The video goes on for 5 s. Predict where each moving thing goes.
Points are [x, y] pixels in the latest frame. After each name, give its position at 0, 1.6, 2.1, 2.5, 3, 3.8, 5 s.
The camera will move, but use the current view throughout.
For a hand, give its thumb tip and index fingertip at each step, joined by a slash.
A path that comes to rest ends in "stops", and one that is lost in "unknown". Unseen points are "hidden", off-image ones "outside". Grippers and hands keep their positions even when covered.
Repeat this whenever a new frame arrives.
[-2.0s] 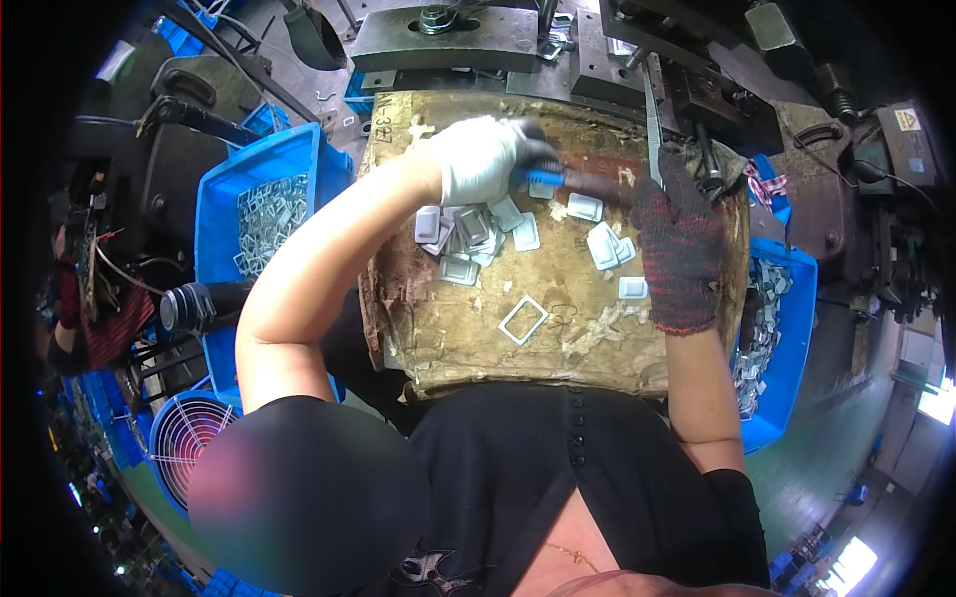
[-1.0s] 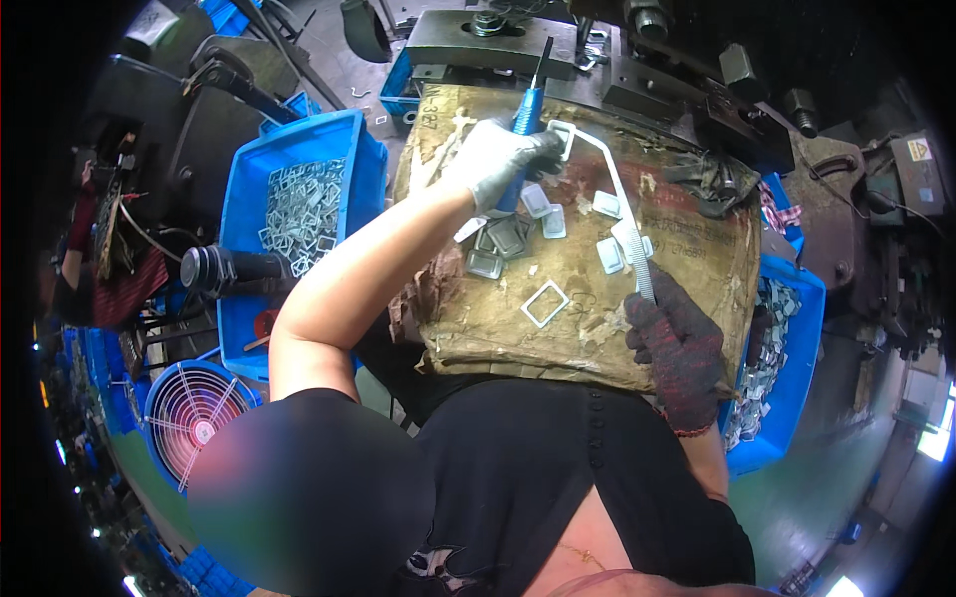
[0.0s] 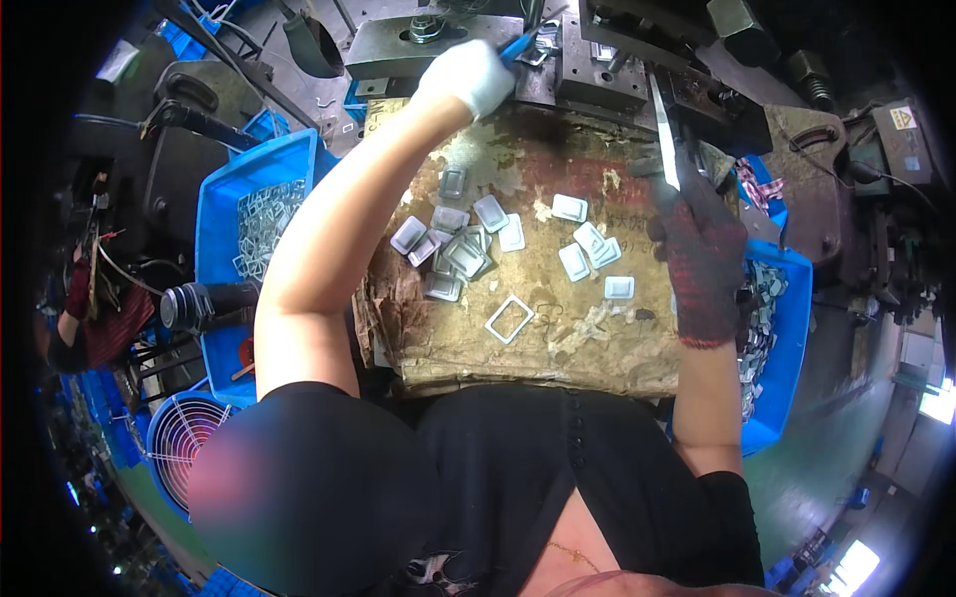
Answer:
blue utility knife: [517, 48] [512, 108] [520, 39] [504, 210] [467, 112] [456, 92] [441, 110]
long bent metal tweezers: [665, 134] [625, 207] [664, 137] [662, 124] [636, 184] [627, 187] [689, 145]
small rectangular metal blank: [569, 207] [567, 123] [601, 52] hidden hidden hidden hidden
small rectangular metal blank: [490, 212] [490, 212] [490, 212] [488, 218] [498, 129] [567, 110] hidden
small rectangular metal blank: [453, 182] [453, 182] [453, 182] [453, 182] [453, 182] [453, 182] [470, 138]
left hand: [507, 70]/[491, 77] [529, 144]/[517, 147] [510, 60]/[503, 63] [468, 222]/[489, 189] [499, 147]/[486, 151] [468, 127]/[442, 120] [466, 145]/[451, 139]
right hand: [660, 192]/[668, 166] [635, 293]/[646, 255] [665, 194]/[673, 170] [652, 182]/[663, 154] [649, 266]/[656, 238] [635, 267]/[643, 232] [687, 208]/[698, 172]

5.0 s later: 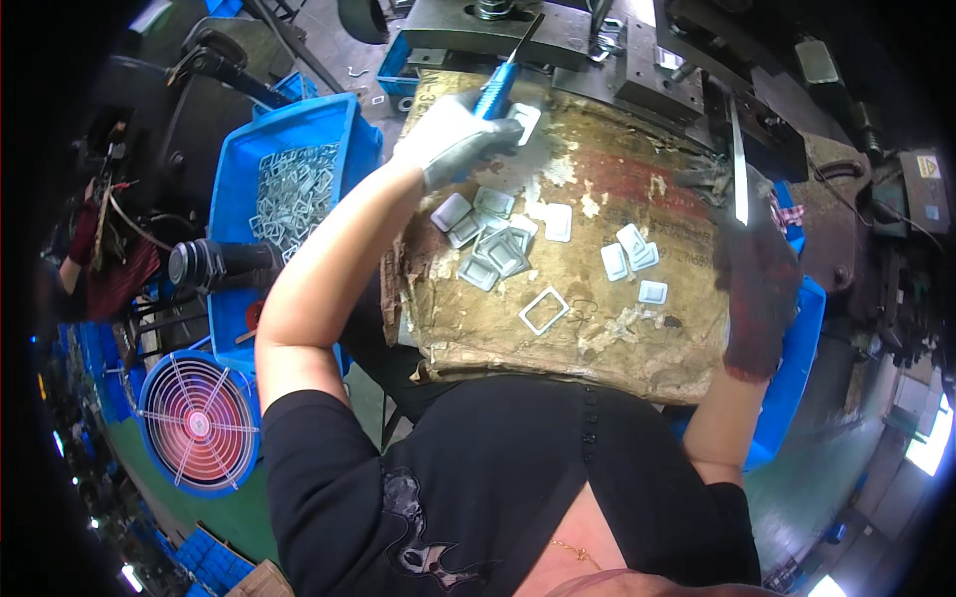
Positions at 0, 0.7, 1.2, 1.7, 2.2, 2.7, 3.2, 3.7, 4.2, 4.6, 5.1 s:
blue utility knife: [497, 90] [525, 90] [571, 80] [575, 46] [578, 253] [549, 127] [521, 108] [602, 51] [543, 151] [542, 198] [511, 119]
long bent metal tweezers: [738, 164] [631, 206] [670, 209] [708, 141] [745, 162] [708, 213] [621, 226] [725, 195] [702, 135] [739, 160] [715, 202]
small rectangular metal blank: [523, 122] [555, 123] [626, 121] [669, 60] hidden hidden hidden hidden hidden hidden hidden
small rectangular metal blank: [557, 222] [557, 222] [557, 222] [557, 222] [559, 196] [560, 169] [561, 142] [694, 110] [669, 59] hidden hidden
small rectangular metal blank: [521, 233] [521, 233] [521, 233] [521, 233] [521, 233] [521, 233] [521, 233] [521, 233] [521, 233] [534, 163] [527, 146]
left hand: [520, 129]/[502, 121] [550, 134]/[534, 125] [558, 108]/[544, 88] [561, 63]/[549, 53] [541, 227]/[568, 214] [561, 158]/[547, 145] [566, 141]/[553, 132] [562, 58]/[558, 57] [534, 178]/[529, 146] [515, 199]/[529, 178] [529, 147]/[513, 121]
right hand: [730, 223]/[742, 191] [645, 302]/[652, 267] [681, 297]/[686, 260] [700, 198]/[705, 172] [735, 215]/[744, 186] [704, 291]/[714, 266] [639, 322]/[642, 287] [716, 271]/[723, 248] [695, 192]/[702, 168] [729, 212]/[738, 183] [707, 278]/[715, 255]

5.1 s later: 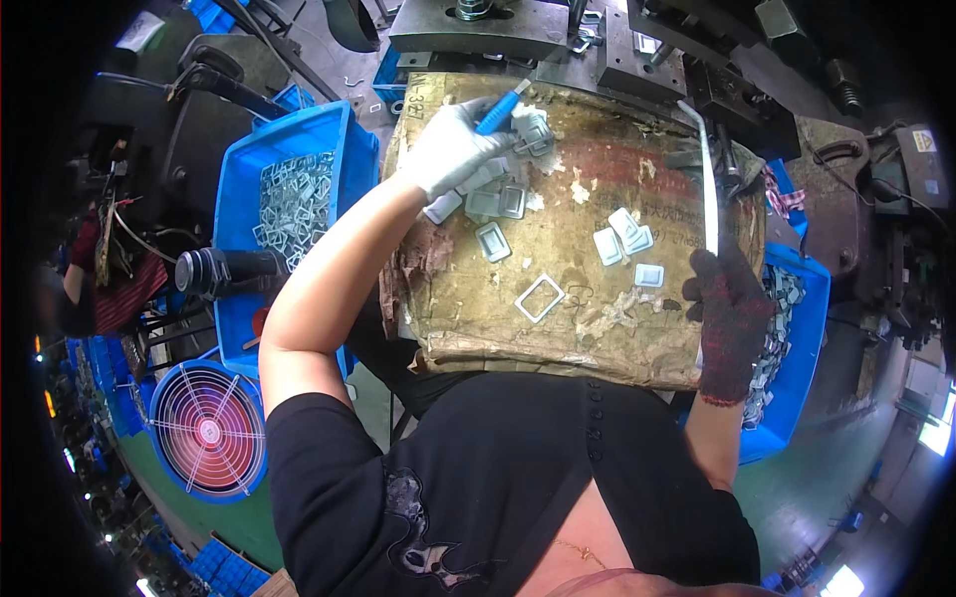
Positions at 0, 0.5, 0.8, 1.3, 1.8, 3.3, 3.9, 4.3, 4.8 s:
blue utility knife: [500, 113] [467, 107] [492, 101] [604, 44] [561, 138] [227, 134] [525, 105] [551, 81] [601, 19]
long bent metal tweezers: [708, 182] [615, 196] [597, 200] [722, 160] [692, 117] [686, 205] [672, 206] [648, 191] [729, 151]
small rectangular metal blank: [516, 139] [507, 122] [530, 121] [684, 83] [648, 40] hidden hidden hidden hidden
small rectangular metal blank: hidden hidden hidden [527, 145] [527, 145] [527, 145] [536, 137] [596, 103] [689, 74]
left hand: [518, 139]/[503, 115] [506, 124]/[487, 103] [530, 125]/[513, 120] [569, 46]/[561, 50] [541, 150]/[543, 122] [254, 120]/[223, 106] [529, 138]/[514, 125] [591, 104]/[583, 115] [569, 46]/[556, 48]
right hand: [704, 259]/[712, 237] [636, 291]/[643, 258] [621, 293]/[628, 256] [724, 238]/[732, 211] [697, 172]/[699, 147] [689, 280]/[701, 255] [680, 291]/[687, 262] [660, 277]/[668, 244] [729, 222]/[740, 201]

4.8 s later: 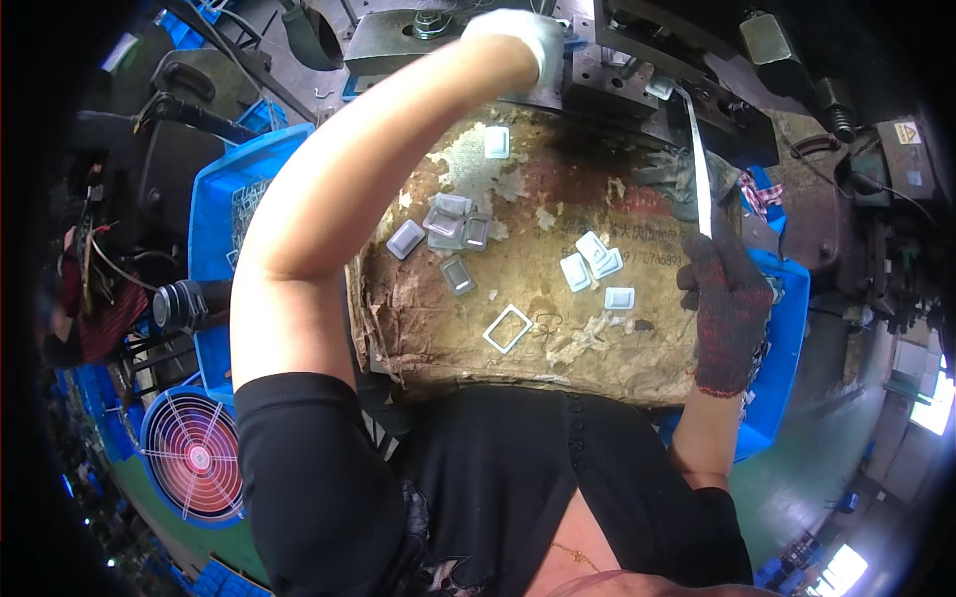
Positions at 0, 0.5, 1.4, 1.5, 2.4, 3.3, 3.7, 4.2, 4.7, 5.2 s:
blue utility knife: [566, 30] [525, 120] [448, 105] [450, 110] [529, 132] [567, 31] [467, 235] [481, 111] [459, 121] [468, 102]
long bent metal tweezers: [701, 167] [666, 136] [571, 210] [569, 209] [576, 227] [679, 160] [649, 131] [685, 190] [572, 227] [635, 206]
small rectangular metal blank: [659, 85] [619, 55] hidden hidden hidden hidden hidden hidden hidden hidden
small rectangular metal blank: [496, 142] [494, 136] [491, 124] [494, 126] hidden [645, 79] [611, 56] hidden hidden hidden
small rectangular metal blank: [451, 206] [451, 206] [451, 206] [451, 206] [451, 206] [451, 206] [471, 172] [499, 129] [500, 134] [584, 119]
left hand: [533, 61]/[519, 62] [494, 148]/[486, 123] [489, 131]/[475, 125] [490, 135]/[476, 128] [494, 150]/[513, 110] [531, 63]/[519, 64] [442, 251]/[444, 213] [494, 140]/[471, 137] [503, 147]/[479, 134] [479, 133]/[455, 128]
right hand: [700, 242]/[712, 217] [665, 193]/[671, 165] [595, 302]/[600, 267] [596, 303]/[600, 267] [616, 314]/[618, 270] [673, 232]/[684, 204] [648, 198]/[654, 168] [677, 268]/[695, 241] [594, 317]/[602, 280] [641, 289]/[653, 253]

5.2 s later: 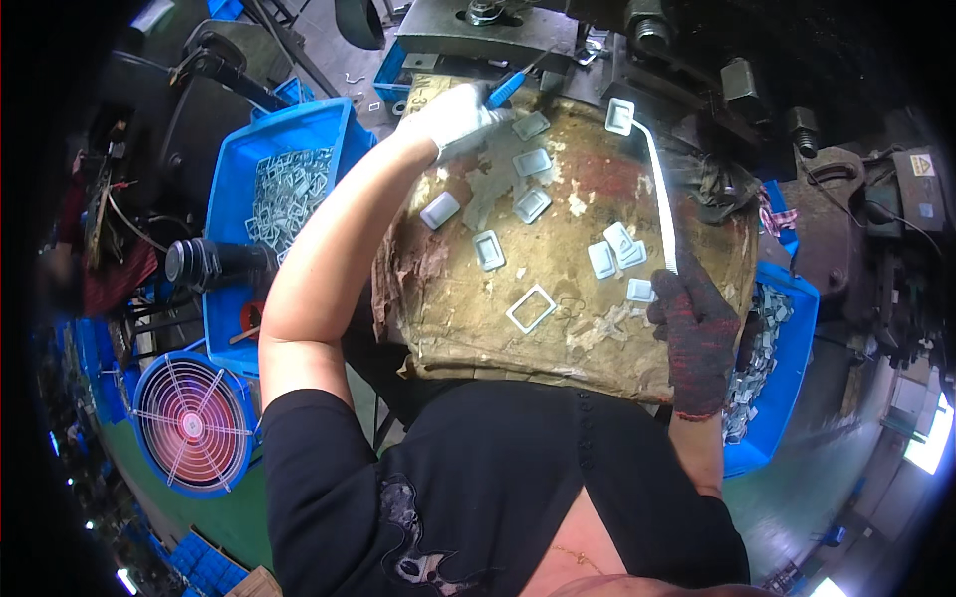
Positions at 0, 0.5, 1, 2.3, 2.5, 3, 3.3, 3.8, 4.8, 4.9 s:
blue utility knife: [508, 90] [616, 54] [566, 124] [509, 98] [522, 90] [607, 65] [561, 53] [565, 150] [514, 108] [521, 103]
long bent metal tweezers: [662, 201] [719, 171] [699, 137] [607, 200] [604, 201] [717, 185] [693, 145] [716, 160] [591, 229] [610, 224]
small rectangular metal blank: [618, 116] [687, 88] [657, 61] hidden hidden hidden hidden hidden hidden hidden
small rectangular metal blank: [530, 125] [530, 125] hidden [550, 113] [546, 127] [690, 97] [652, 61] hidden hidden hidden
small rectangular metal blank: [533, 161] [533, 161] [533, 161] [533, 161] [533, 161] [533, 161] [533, 161] [532, 158] [530, 151] [550, 145]
left hand: [517, 119]/[492, 114] [577, 71]/[567, 69] [521, 126]/[532, 110] [546, 116]/[547, 122] [535, 129]/[529, 115] [574, 66]/[568, 66] [550, 70]/[533, 61] [531, 148]/[525, 144] [530, 148]/[530, 124] [537, 145]/[530, 126]
right hand: [663, 281]/[676, 249] [713, 241]/[726, 218] [691, 194]/[699, 172] [623, 294]/[629, 257] [633, 296]/[638, 255] [705, 254]/[722, 229] [677, 198]/[692, 176] [702, 220]/[718, 197] [620, 315]/[622, 276] [632, 312]/[637, 273]

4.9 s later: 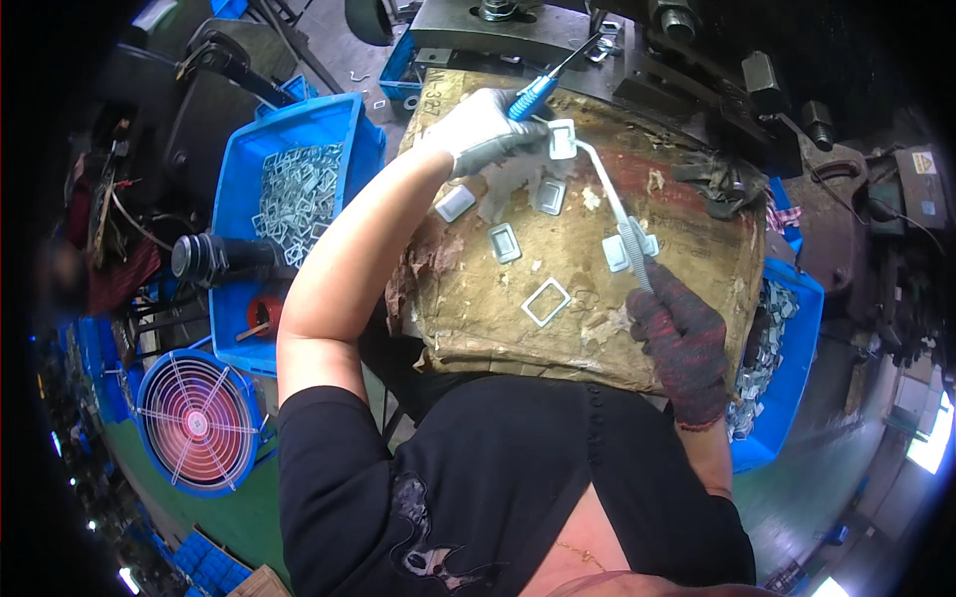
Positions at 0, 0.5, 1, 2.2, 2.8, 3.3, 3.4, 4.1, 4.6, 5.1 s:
blue utility knife: [532, 99] [620, 40] [574, 180] [570, 75] [549, 140] [532, 218] [532, 241] [521, 115] [621, 50] [480, 199]
long bent metal tweezers: [621, 218] [721, 156] [716, 140] [674, 204] [689, 134] [732, 180] [730, 197] [618, 225] [723, 166] [696, 129]
small rectangular metal blank: [562, 140] [689, 80] [662, 58] hidden hidden hidden hidden hidden hidden hidden
small rectangular metal blank: [550, 196] [550, 196] hidden [629, 119] [661, 57] hidden hidden hidden hidden hidden
small rectangular metal blank: [503, 243] [503, 243] [503, 243] [503, 243] [503, 243] [524, 203] [528, 195] [557, 138] [691, 85] [662, 55]
left hand: [548, 140]/[540, 121] [584, 63]/[577, 60] [558, 204]/[538, 183] [557, 100]/[535, 95] [534, 170]/[535, 144] [508, 237]/[510, 210] [511, 244]/[516, 219] [563, 138]/[555, 145] [583, 59]/[574, 61] [451, 219]/[453, 191]
right hand: [644, 305]/[648, 267] [713, 220]/[723, 197] [703, 186]/[718, 162] [680, 292]/[682, 263] [679, 189]/[690, 171] [718, 246]/[731, 220] [715, 264]/[730, 239] [639, 316]/[642, 282] [718, 233]/[724, 212] [696, 185]/[698, 164]

